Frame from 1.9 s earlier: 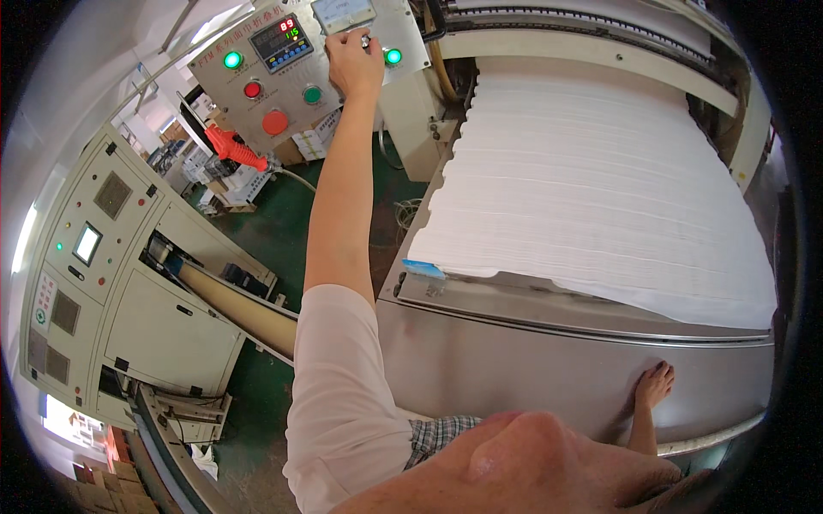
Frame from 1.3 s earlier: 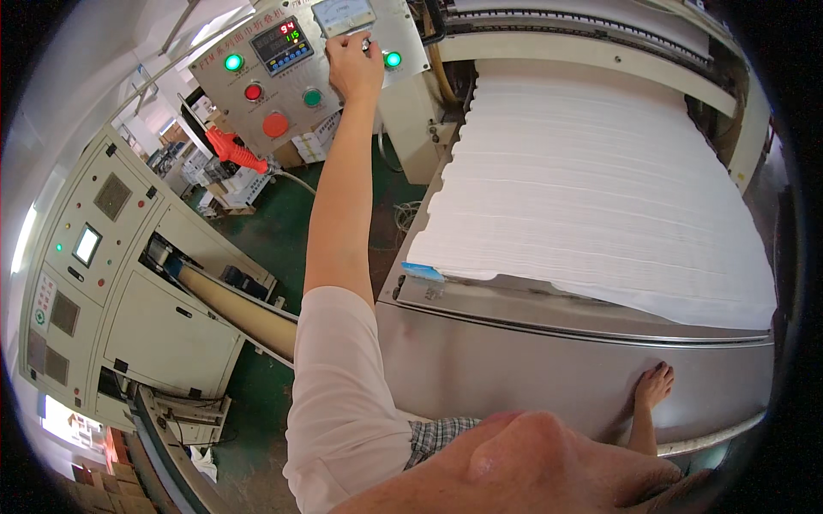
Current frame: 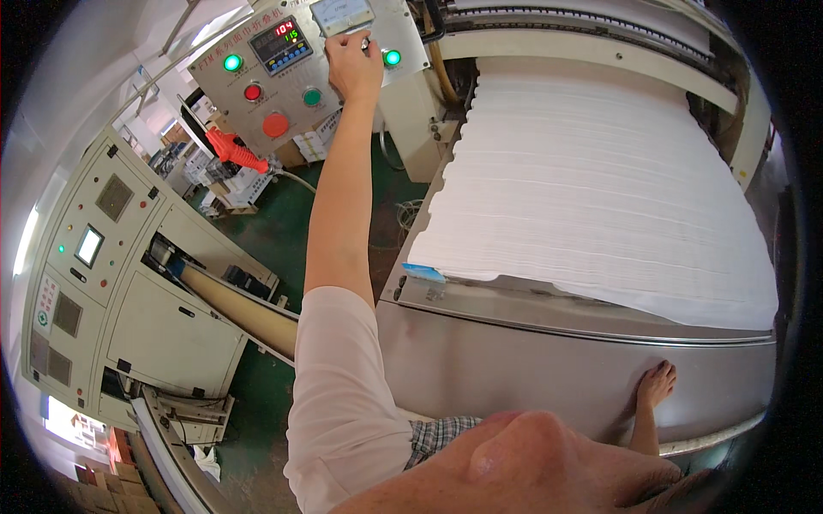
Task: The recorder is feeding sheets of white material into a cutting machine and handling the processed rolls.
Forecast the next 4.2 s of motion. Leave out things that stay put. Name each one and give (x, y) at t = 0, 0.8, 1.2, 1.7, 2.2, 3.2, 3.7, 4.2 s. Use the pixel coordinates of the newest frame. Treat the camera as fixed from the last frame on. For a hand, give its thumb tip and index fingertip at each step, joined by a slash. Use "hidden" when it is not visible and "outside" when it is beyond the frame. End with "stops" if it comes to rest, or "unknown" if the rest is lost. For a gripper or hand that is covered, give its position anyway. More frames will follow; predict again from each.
long stack of folded white tissue: hidden hidden hidden (559, 278) (580, 288) (655, 309) (645, 296) (643, 355)
left hand: (373, 45)/(368, 36) (405, 229)/(402, 229) (411, 233)/(421, 237) (424, 243)/(425, 246) (494, 301)/(500, 261) (427, 283)/(435, 254) (429, 264)/(431, 239) (398, 312)/(392, 286)
right hand: (657, 373)/(667, 363) (662, 371)/(671, 365) (664, 376)/(673, 369) (665, 371)/(674, 365) (560, 301)/(557, 289) (751, 323)/(750, 296) (773, 298)/(775, 281) unknown

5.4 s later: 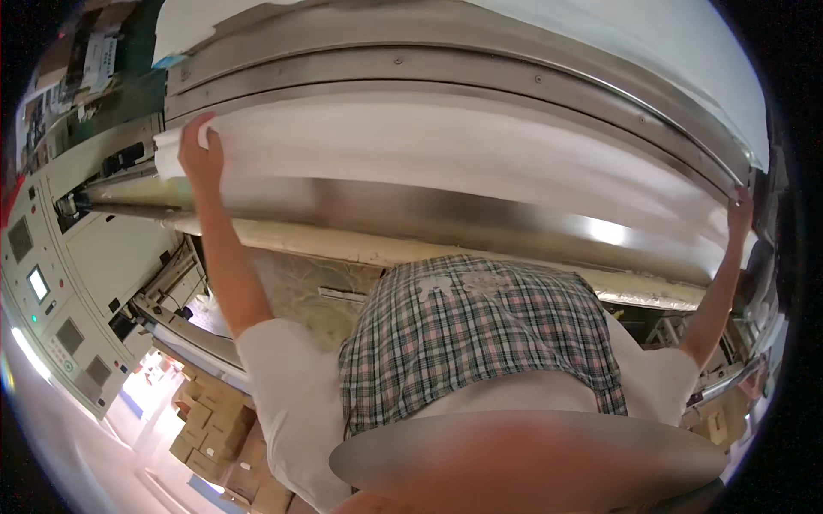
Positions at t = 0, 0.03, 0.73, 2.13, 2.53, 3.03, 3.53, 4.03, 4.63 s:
long stack of folded white tissue: (463, 141) (458, 138) (461, 80) (495, 118) (515, 87) (390, 122) (242, 133) (184, 164) (184, 164)
left hand: (213, 130)/(217, 115) (223, 134)/(225, 120) (242, 105)/(229, 101) (231, 122)/(224, 124) (280, 88)/(266, 70) (307, 128)/(284, 114) (405, 88)/(390, 74) outside outside
right hand: (730, 193)/(733, 180) (727, 184)/(730, 172) (502, 134)/(495, 130) (665, 160)/(663, 144) (722, 133)/(718, 134) (622, 141)/(612, 124) (453, 97)/(449, 92) (628, 68)/(609, 74) (652, 103)/(634, 111)

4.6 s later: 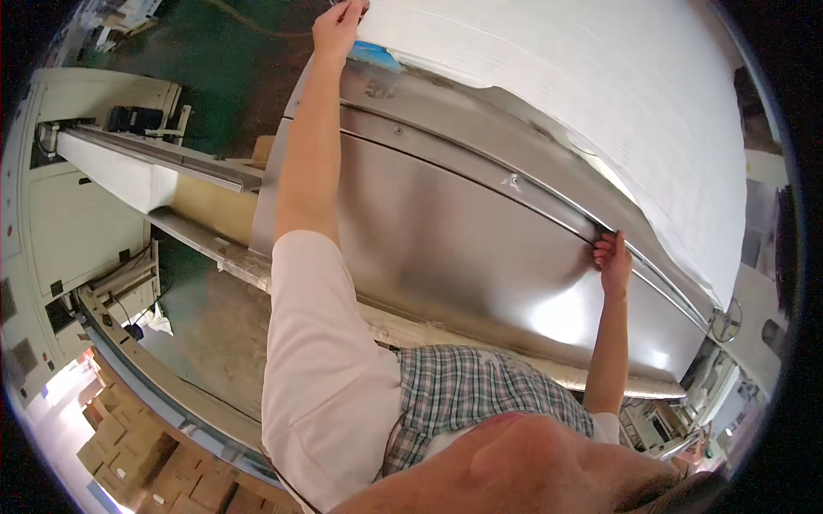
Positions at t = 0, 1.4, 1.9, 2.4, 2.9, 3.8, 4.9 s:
long stack of folded white tissue: hidden (585, 144) (592, 164) (602, 177) (584, 261) (516, 271) (539, 225)
left hand: (357, 6)/(361, 4) (408, 86)/(417, 35) (279, 77)/(295, 29) (249, 58)/(258, 29) (187, 119)/(176, 85) (233, 165)/(244, 153) (326, 162)/(312, 139)
right hand: (622, 233)/(604, 237) (544, 111)/(554, 86) (681, 264)/(689, 222) (703, 275)/(713, 257) (703, 328)/(717, 316) (677, 322)/(674, 320) (559, 248)/(561, 226)

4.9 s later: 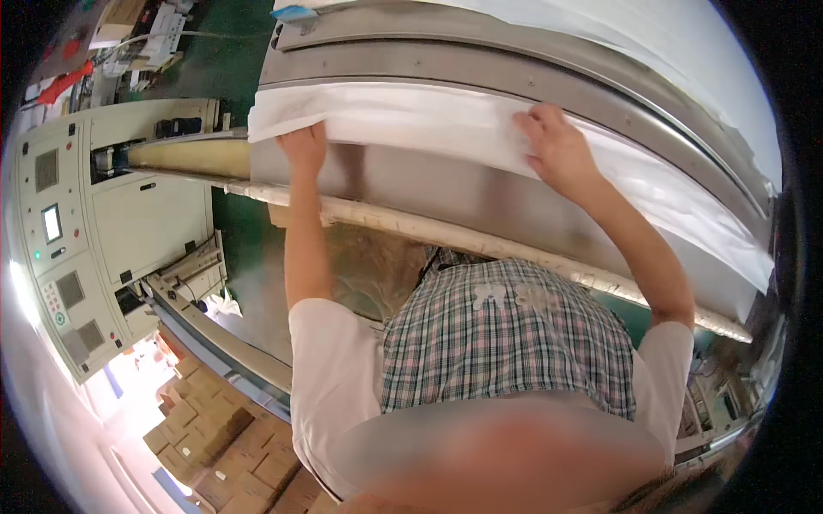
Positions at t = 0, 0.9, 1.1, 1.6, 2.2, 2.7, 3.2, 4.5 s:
long stack of folded white tissue: (514, 135) (571, 186) (568, 179) (597, 187) (565, 180) (647, 203) (567, 213) (173, 125)
left hand: (319, 119)/(305, 104) (382, 120)/(381, 124) (305, 128)/(298, 131) (383, 115)/(370, 109) (434, 124)/(419, 110) (462, 136)/(441, 126) (495, 179)/(472, 151) outside
right hand: (534, 151)/(522, 123) (647, 214)/(649, 190) (704, 230)/(712, 207) (726, 250)/(728, 237) (774, 256)/(772, 252) (752, 235)/(755, 228) (719, 251)/(716, 232) (726, 244)/(725, 246)

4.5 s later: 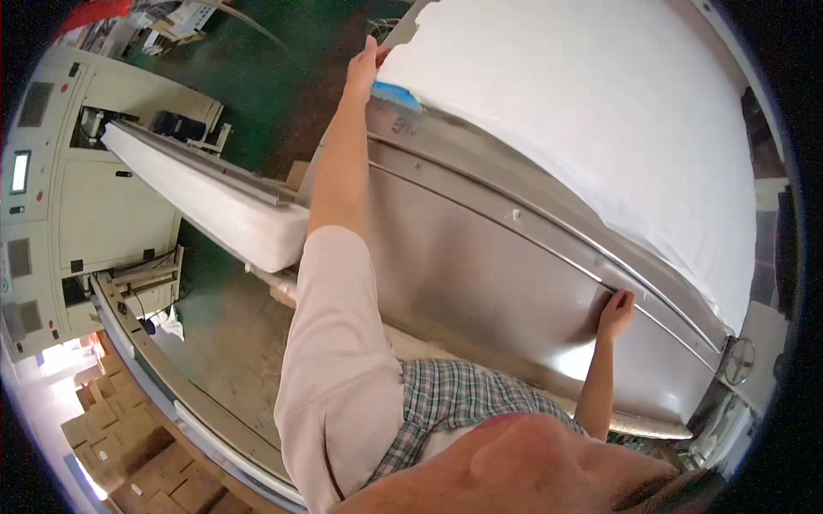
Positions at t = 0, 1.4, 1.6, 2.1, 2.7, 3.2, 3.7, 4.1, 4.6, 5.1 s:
long stack of folded white tissue: hidden (596, 179) (596, 180) (610, 183) (615, 191) (615, 194) (622, 195) (624, 207) (582, 190) (592, 223)
left hand: (368, 40)/(386, 48) (490, 143)/(507, 96) (457, 131)/(468, 83) (342, 109)/(355, 57) (301, 105)/(322, 63) (291, 96)/(307, 63) (294, 95)/(306, 62) (308, 83)/(316, 58) (290, 92)/(302, 62) (256, 91)/(249, 61)
right hand: (622, 290)/(621, 293) (557, 161)/(557, 150) (523, 122)/(530, 105) (675, 267)/(688, 222) (708, 294)/(719, 260) (708, 291)/(719, 265) (703, 293)/(720, 265) (702, 301)/(719, 272) (713, 291)/(723, 277) (728, 342)/(740, 331)

